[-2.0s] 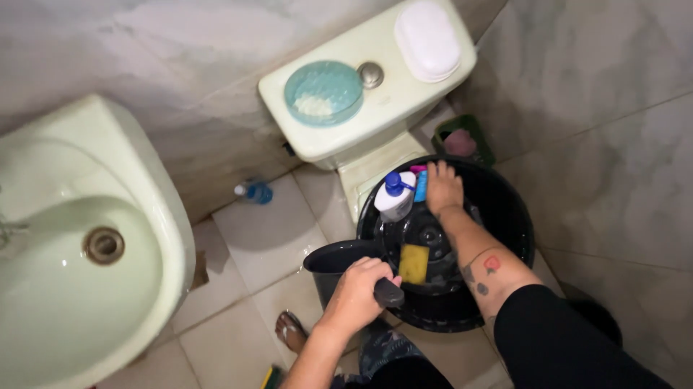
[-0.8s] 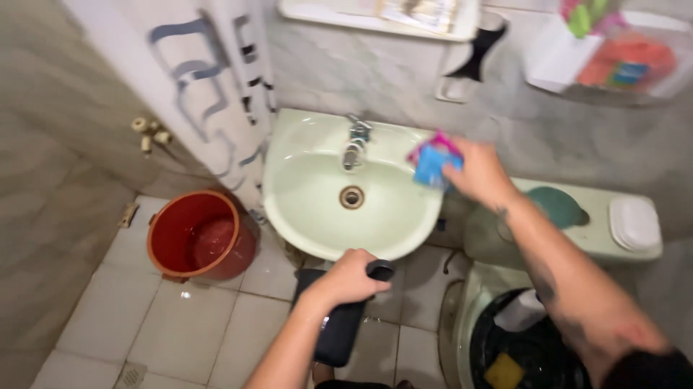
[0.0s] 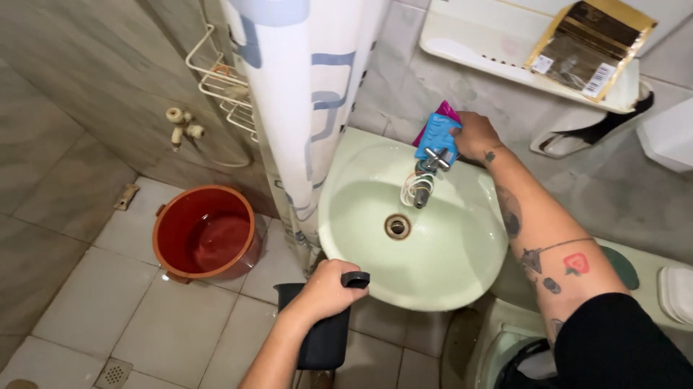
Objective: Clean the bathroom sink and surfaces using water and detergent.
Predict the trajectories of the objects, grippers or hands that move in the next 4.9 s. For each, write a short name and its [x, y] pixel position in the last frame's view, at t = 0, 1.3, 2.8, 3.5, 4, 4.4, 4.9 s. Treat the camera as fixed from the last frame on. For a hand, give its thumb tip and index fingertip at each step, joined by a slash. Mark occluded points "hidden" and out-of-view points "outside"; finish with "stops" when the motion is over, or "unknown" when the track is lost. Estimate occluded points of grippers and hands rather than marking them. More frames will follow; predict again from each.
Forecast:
blue and pink detergent sachets: [439, 132] [434, 140] [475, 156] hidden hidden hidden hidden
black plastic water dipper: [316, 327] [313, 328] outside outside outside outside outside
white bottle with blue pump: [558, 360] [558, 360] [558, 360] [539, 339] [571, 363] outside outside
left hand: [364, 290]/[360, 286] [360, 290]/[357, 286] outside [552, 357]/[553, 333] [592, 386]/[587, 358] outside outside
right hand: [451, 131]/[450, 121] [437, 138]/[431, 116] outside outside outside outside outside

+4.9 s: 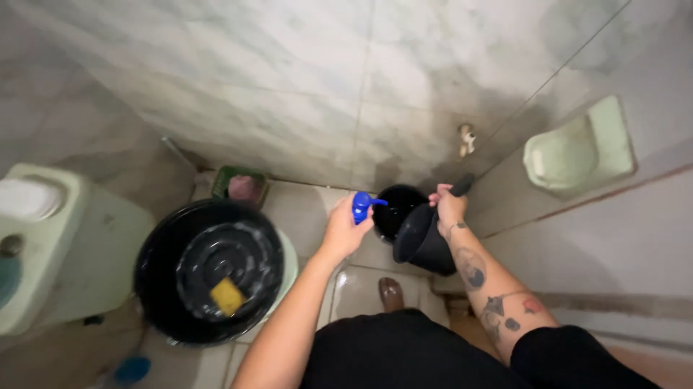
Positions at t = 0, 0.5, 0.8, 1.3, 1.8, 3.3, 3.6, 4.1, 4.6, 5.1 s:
black plastic water dipper: [424, 239] [449, 229] [448, 238] [445, 220] [444, 222] [442, 202] [442, 197] [438, 185] [434, 193] [439, 198]
white bottle with blue pump: [361, 212] [415, 191] [407, 199] [383, 215] [375, 219] [394, 206] [400, 205] [387, 203] [392, 205] [383, 207]
white tap lever handle: [468, 142] [468, 142] [466, 170] [470, 157] stops
left hand: [370, 219]/[366, 207] [421, 197]/[417, 186] [416, 204]/[408, 194] [396, 218]/[391, 216] [386, 219]/[381, 216] [404, 205]/[402, 198] [410, 205]/[407, 199] [399, 199]/[392, 194] [403, 203]/[396, 200] [394, 206]/[388, 202]
right hand: [441, 186]/[439, 185] [462, 178]/[463, 179] [472, 183]/[472, 189] [474, 188]/[463, 196] [463, 197]/[461, 201] [435, 218]/[434, 228] [447, 212]/[440, 225] [442, 202]/[436, 215] [439, 212]/[436, 225] [443, 215]/[440, 228]

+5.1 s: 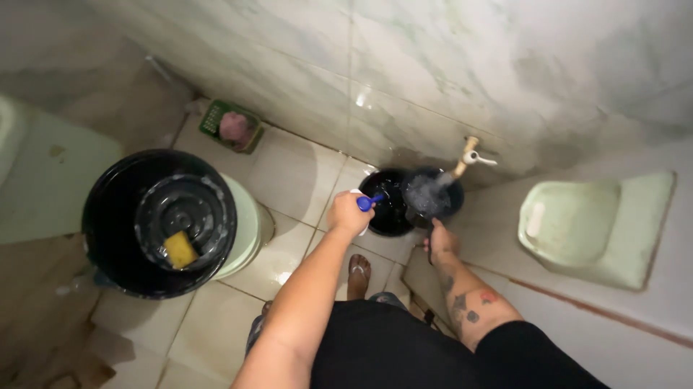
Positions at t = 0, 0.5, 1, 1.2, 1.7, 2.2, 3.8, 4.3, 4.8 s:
black plastic water dipper: [433, 197] [430, 204] [320, 243] [238, 313] outside outside outside outside outside
white bottle with blue pump: [361, 209] [335, 222] [260, 315] outside outside hidden hidden hidden outside
left hand: [373, 209]/[367, 203] [354, 216]/[337, 216] [266, 294]/[257, 301] [201, 371]/[204, 377] outside outside unknown
right hand: [434, 217]/[429, 230] [434, 221]/[430, 232] [355, 256]/[366, 261] [282, 317]/[294, 316] outside outside outside outside outside

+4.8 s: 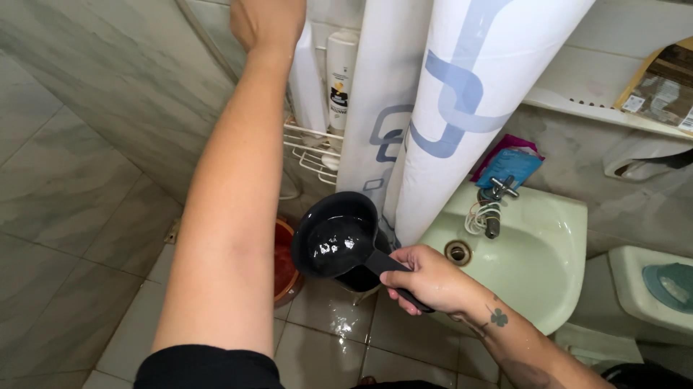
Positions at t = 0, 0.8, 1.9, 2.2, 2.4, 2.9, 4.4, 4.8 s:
black plastic water dipper: [340, 239] [342, 250] [613, 363] outside outside outside outside outside
white bottle with blue pump: [309, 81] [301, 66] hidden hidden hidden hidden hidden hidden
left hand: outside [313, 44]/[261, 29] [473, 286]/[472, 304] [538, 308]/[530, 306] [615, 324]/[607, 322] [632, 279]/[635, 287] outside outside
right hand: [383, 278]/[385, 284] [383, 289]/[385, 295] outside outside outside outside outside outside

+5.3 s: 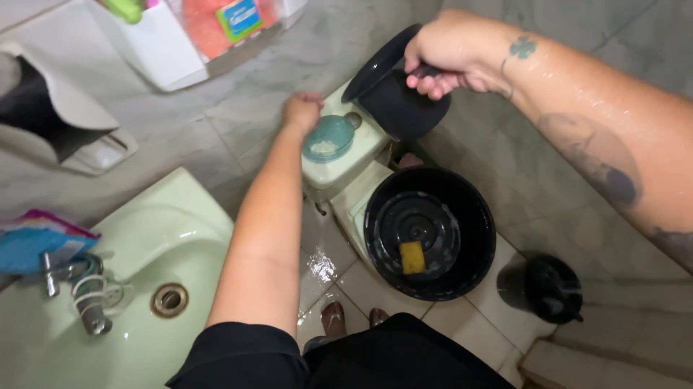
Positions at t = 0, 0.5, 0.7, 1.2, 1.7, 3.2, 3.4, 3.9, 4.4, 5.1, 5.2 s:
black plastic water dipper: [396, 86] [376, 48] [386, 53] [389, 38] [386, 37] [543, 261] [525, 272] [530, 273] [518, 261] [498, 310] [498, 311]
black plastic water dipper: [554, 292] [554, 292] [554, 292] [554, 292] [554, 292] [554, 292] [554, 292] [554, 292] [553, 296] [607, 308] [609, 313]
left hand: [314, 105]/[321, 97] [333, 113]/[335, 107] [330, 114]/[333, 108] [344, 170]/[340, 120] [339, 167]/[332, 119] [531, 271]/[525, 291] [524, 294]/[526, 305] [525, 291]/[518, 297] [519, 278]/[516, 291] [498, 327]/[495, 341] [497, 328]/[496, 341]
right hand: [409, 63]/[411, 73] [395, 80]/[394, 47] [408, 79]/[407, 46] [398, 74]/[400, 40] [402, 66]/[400, 35] [541, 286]/[546, 280] [524, 309]/[529, 299] [612, 279]/[606, 274] [547, 310]/[546, 318] [596, 344]/[597, 357] [599, 350]/[605, 366]

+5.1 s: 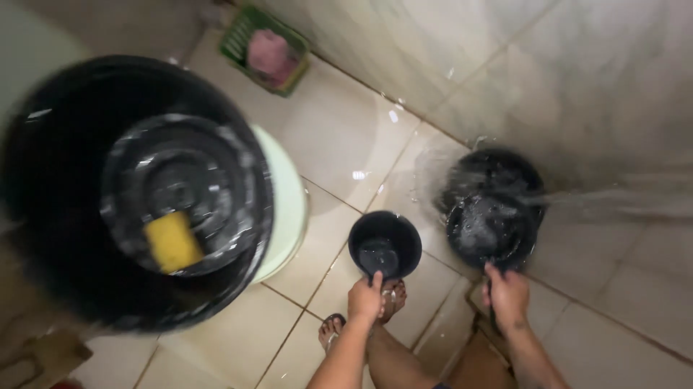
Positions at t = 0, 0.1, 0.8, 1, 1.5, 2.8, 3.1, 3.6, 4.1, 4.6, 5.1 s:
black plastic water dipper: [384, 246] [381, 250] [289, 337] [278, 350] [205, 379] outside outside hidden hidden hidden hidden
black plastic water dipper: [489, 230] [485, 241] outside outside outside outside outside [274, 364] [473, 282] [456, 248] [481, 241]
left hand: [379, 270]/[379, 285] [374, 275]/[377, 287] [304, 364]/[302, 357] [292, 358]/[292, 346] outside outside outside [239, 338]/[253, 319] [386, 279]/[387, 267] [442, 273]/[443, 263] [430, 304]/[431, 293]
right hand: [488, 265]/[489, 280] [485, 277]/[491, 294] outside outside outside outside outside outside [485, 314]/[489, 326] [479, 268]/[480, 267] [479, 262]/[485, 281]

